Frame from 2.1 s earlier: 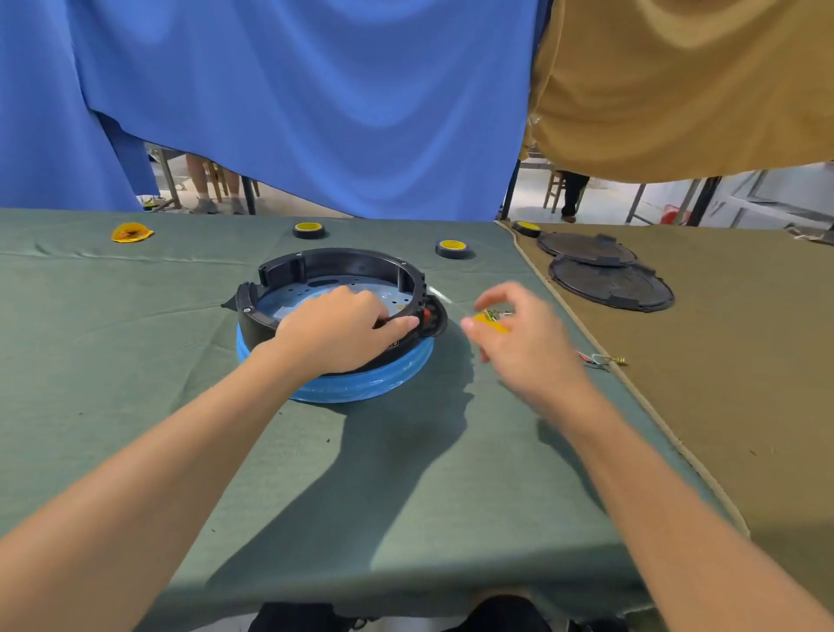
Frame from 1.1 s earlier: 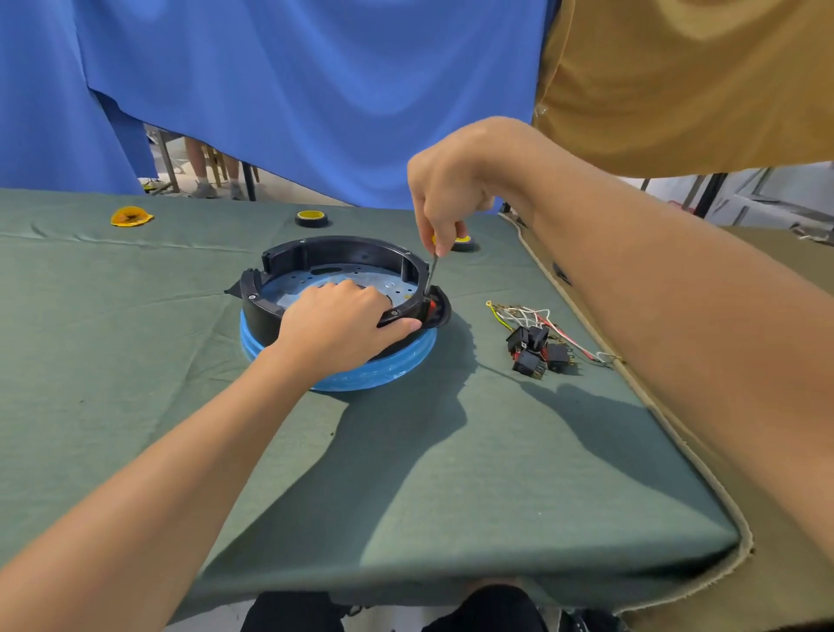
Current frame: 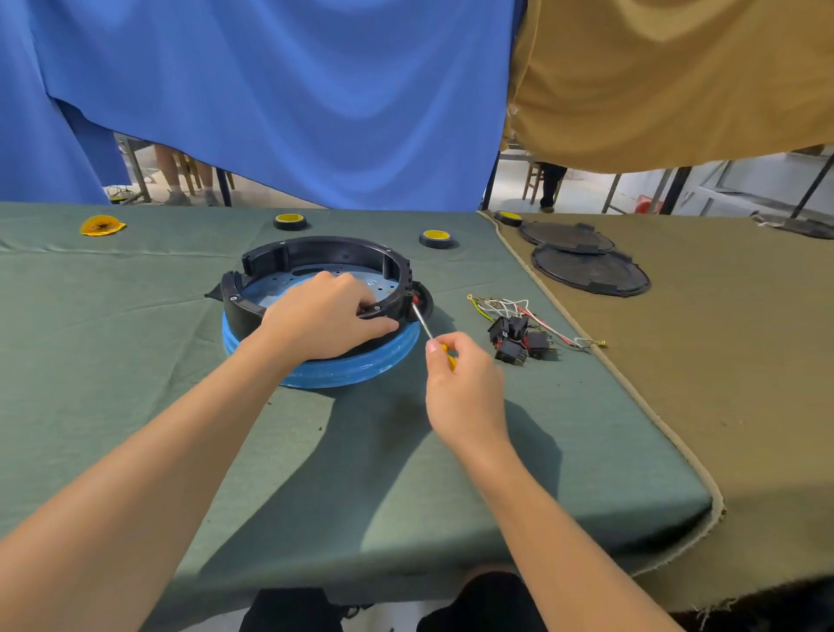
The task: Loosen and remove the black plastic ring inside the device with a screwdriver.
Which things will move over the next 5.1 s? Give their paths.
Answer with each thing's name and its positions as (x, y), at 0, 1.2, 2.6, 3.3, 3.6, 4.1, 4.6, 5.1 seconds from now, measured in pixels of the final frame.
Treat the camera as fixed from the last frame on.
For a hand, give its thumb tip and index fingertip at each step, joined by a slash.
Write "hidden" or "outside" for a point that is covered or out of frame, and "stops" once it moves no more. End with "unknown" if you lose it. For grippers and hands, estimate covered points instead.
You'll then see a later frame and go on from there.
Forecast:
yellow-handled screwdriver: (440, 347) (438, 340) (407, 326) (427, 333) (438, 316) (407, 320) (424, 328) (437, 329)
left hand: (394, 314)/(345, 326) (397, 311)/(363, 326) (397, 309)/(362, 317) (393, 305)/(361, 317) (395, 306)/(361, 321) (392, 308)/(356, 320) (390, 307)/(355, 323) (388, 309)/(352, 326)
right hand: (434, 335)/(423, 347) (440, 344)/(429, 351) (397, 336)/(386, 336) (421, 333)/(420, 346) (439, 320)/(435, 327) (389, 342)/(392, 336) (426, 334)/(423, 343) (433, 329)/(425, 333)

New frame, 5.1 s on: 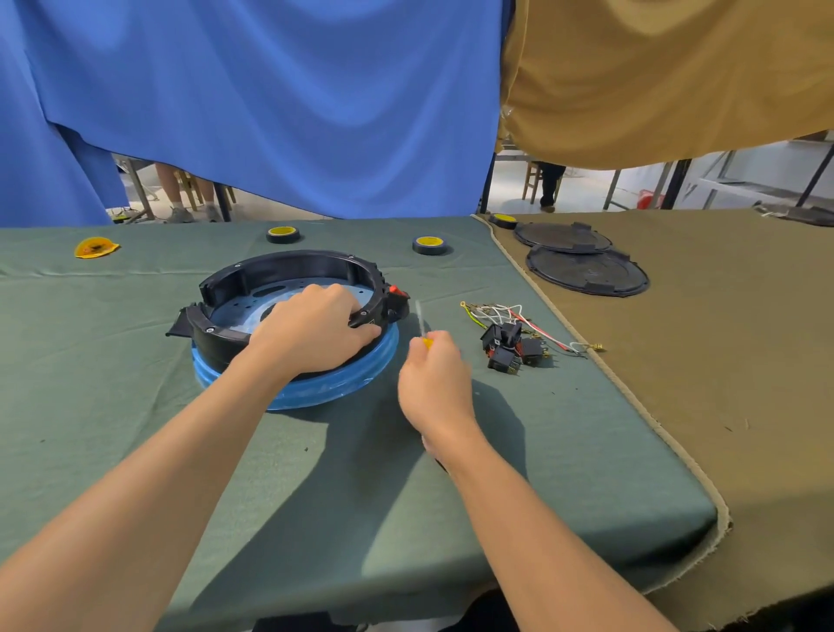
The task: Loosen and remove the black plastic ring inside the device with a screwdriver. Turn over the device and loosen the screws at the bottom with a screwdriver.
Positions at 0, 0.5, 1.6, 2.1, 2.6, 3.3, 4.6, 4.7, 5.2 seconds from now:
round blue and black cooker base: (294, 330) (295, 326) (319, 334) (329, 338) (329, 323) (335, 295) (355, 279) (353, 294) (362, 322)
yellow-handled screwdriver: (426, 340) (429, 283) (468, 298) (434, 320) (419, 334) (451, 334) (480, 272) (477, 276) (468, 267)
left hand: (376, 322)/(340, 341) (370, 323)/(340, 336) (393, 339)/(353, 347) (362, 353)/(331, 330) (339, 336)/(324, 331) (383, 341)/(332, 282) (251, 242)/(239, 251) (250, 270)/(246, 276) (256, 321)/(252, 325)
right hand: (422, 340)/(415, 345) (397, 300)/(418, 285) (434, 292)/(458, 305) (397, 322)/(424, 327) (381, 353)/(405, 333) (397, 295)/(407, 287) (449, 296)/(459, 282) (462, 304)/(462, 283) (464, 292)/(454, 280)

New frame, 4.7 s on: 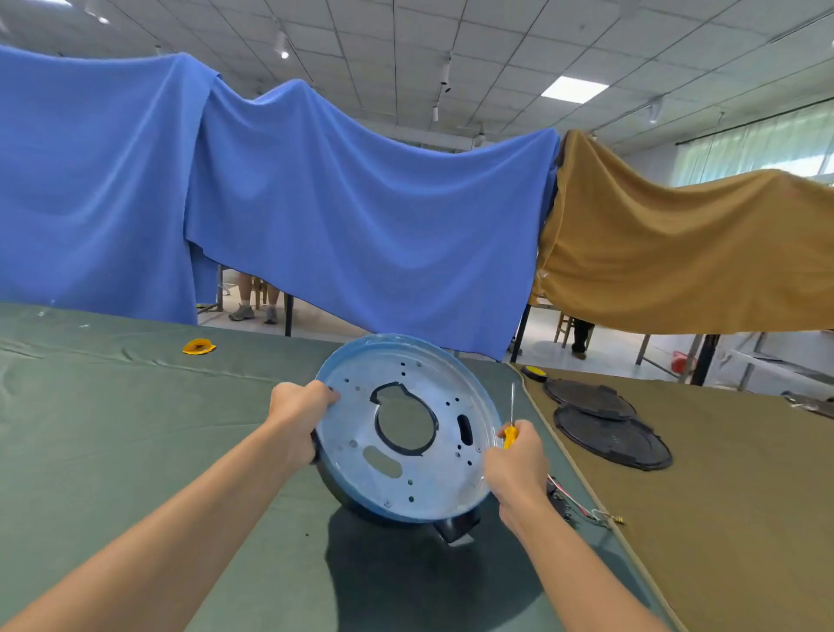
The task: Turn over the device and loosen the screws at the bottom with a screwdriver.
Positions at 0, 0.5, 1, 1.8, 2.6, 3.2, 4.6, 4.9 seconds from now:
round blue and black cooker base: (407, 431) (407, 455) (405, 461) (396, 469) (382, 465) (375, 465) (368, 472) (368, 473)
yellow-handled screwdriver: (509, 433) (502, 421) (495, 414) (494, 425) (487, 435) (480, 422) (482, 426) (474, 431)
left hand: (334, 399)/(331, 403) (321, 437)/(316, 440) (317, 429)/(310, 435) (351, 421)/(339, 403) (408, 471)/(395, 438) (434, 478)/(432, 445) (449, 485)/(448, 440) (449, 484)/(447, 441)
right hand: (495, 455)/(496, 436) (496, 442)/(489, 431) (479, 431)/(489, 426) (484, 433)/(496, 433) (474, 462)/(479, 449) (464, 449)/(472, 436) (472, 433)/(477, 422) (463, 424)/(471, 427)

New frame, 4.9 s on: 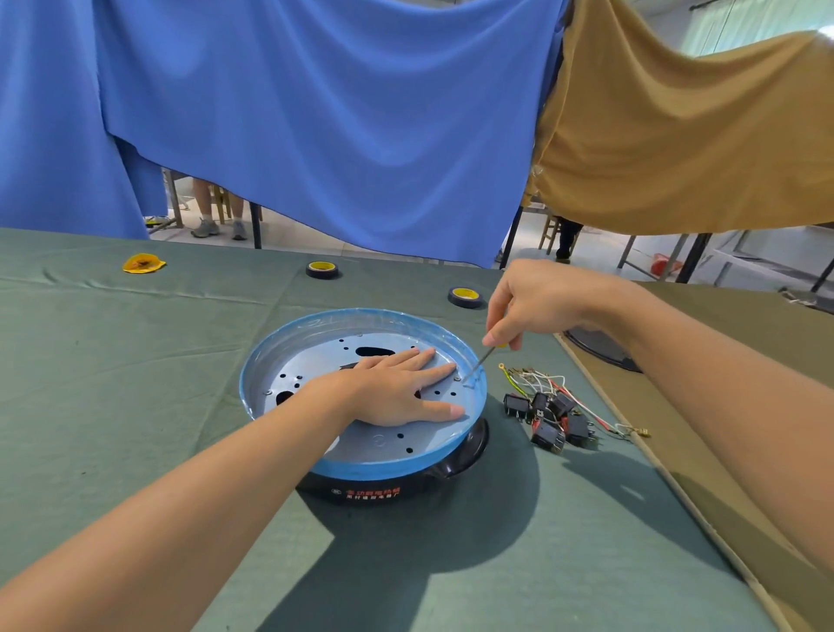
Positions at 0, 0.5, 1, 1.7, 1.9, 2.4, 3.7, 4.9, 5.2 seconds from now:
yellow-handled screwdriver: (491, 349) (484, 346) (479, 345) (487, 342) (489, 345) (478, 326) (475, 329) (469, 318) (473, 320)
left hand: (462, 411)/(453, 360) (462, 412)/(454, 360) (461, 411)/(454, 359) (460, 412)/(454, 360) (460, 412)/(454, 361) (460, 412)/(455, 362) (444, 411)/(422, 360) (462, 385)/(413, 371) (459, 382)/(411, 370)
right hand: (478, 341)/(487, 344) (472, 336)/(482, 340) (467, 338)/(478, 340) (474, 335)/(483, 338) (475, 336)/(484, 340) (464, 312)/(466, 308) (463, 298)/(495, 310) (454, 298)/(471, 301) (451, 293)/(488, 297)

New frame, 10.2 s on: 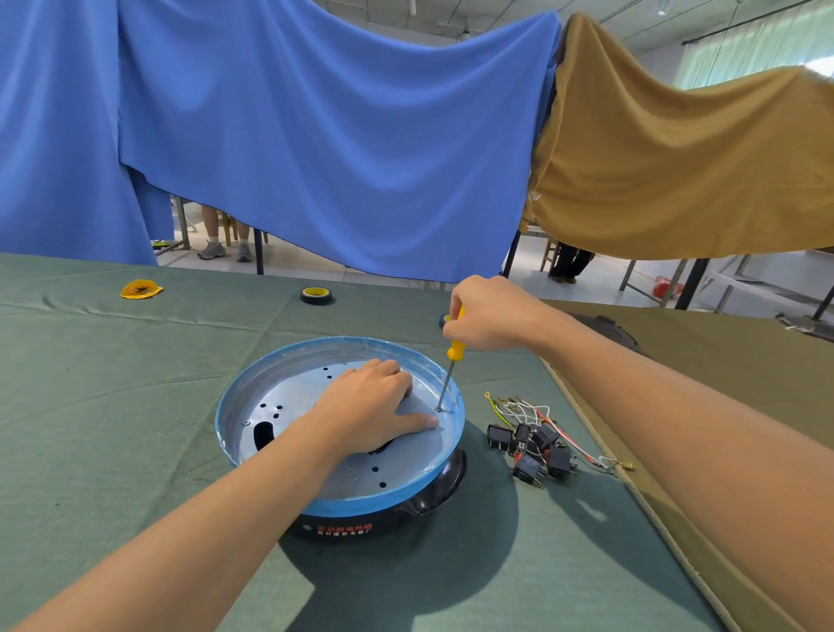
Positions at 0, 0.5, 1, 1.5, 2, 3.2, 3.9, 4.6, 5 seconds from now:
right hand: (442, 326)/(462, 329) (427, 322)/(462, 329) (442, 320)/(460, 311) (426, 327)/(461, 333) (432, 322)/(476, 334) (435, 331)/(477, 349) (428, 346)/(461, 337) (424, 328)/(471, 329) (418, 324)/(462, 335)

